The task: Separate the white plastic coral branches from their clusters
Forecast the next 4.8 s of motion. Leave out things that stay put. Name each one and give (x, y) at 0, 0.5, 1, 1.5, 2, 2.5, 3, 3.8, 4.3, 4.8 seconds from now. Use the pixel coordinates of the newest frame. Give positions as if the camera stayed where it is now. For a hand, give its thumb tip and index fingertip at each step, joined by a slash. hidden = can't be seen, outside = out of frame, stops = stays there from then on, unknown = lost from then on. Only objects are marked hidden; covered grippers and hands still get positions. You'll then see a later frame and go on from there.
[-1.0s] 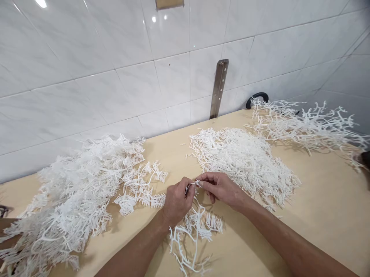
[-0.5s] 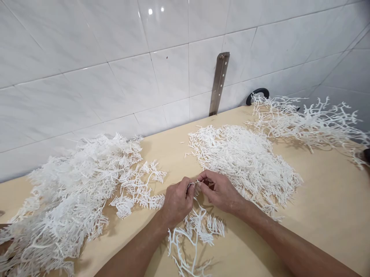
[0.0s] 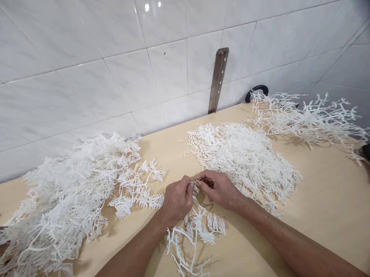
white plastic coral branch cluster: (195, 230) (194, 231) (194, 232) (194, 230) (193, 225) (195, 234) (192, 225) (198, 223) (195, 226) (194, 223)
small white coral sprig: hidden hidden hidden hidden hidden (202, 173) (221, 163) hidden hidden hidden
small white coral sprig: hidden hidden hidden hidden hidden hidden hidden hidden (196, 184) (218, 161)
right hand: (200, 183)/(195, 183) (199, 186)/(199, 187) (198, 184)/(197, 184) (198, 184)/(199, 185) (200, 182)/(195, 181) (204, 175)/(203, 178) (216, 162)/(216, 160) (202, 183)/(198, 183) (200, 180)/(198, 184) (213, 164)/(213, 163)

